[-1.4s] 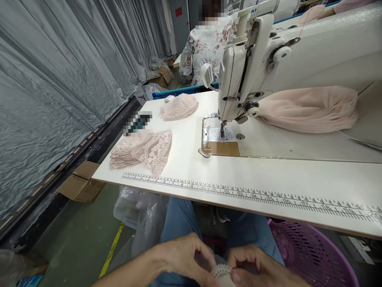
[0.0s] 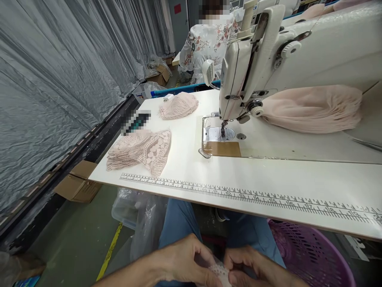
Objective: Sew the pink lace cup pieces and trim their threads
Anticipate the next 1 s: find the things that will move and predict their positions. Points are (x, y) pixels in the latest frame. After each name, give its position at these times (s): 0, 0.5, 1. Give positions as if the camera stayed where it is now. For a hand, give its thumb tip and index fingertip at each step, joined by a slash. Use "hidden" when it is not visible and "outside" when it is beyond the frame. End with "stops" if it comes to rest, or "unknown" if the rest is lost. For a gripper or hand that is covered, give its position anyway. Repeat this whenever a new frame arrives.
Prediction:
pink lace cup piece: (220, 277) (214, 270) (194, 188)
left hand: outside/(211, 285) (225, 283)/(210, 276) (220, 182)/(200, 175)

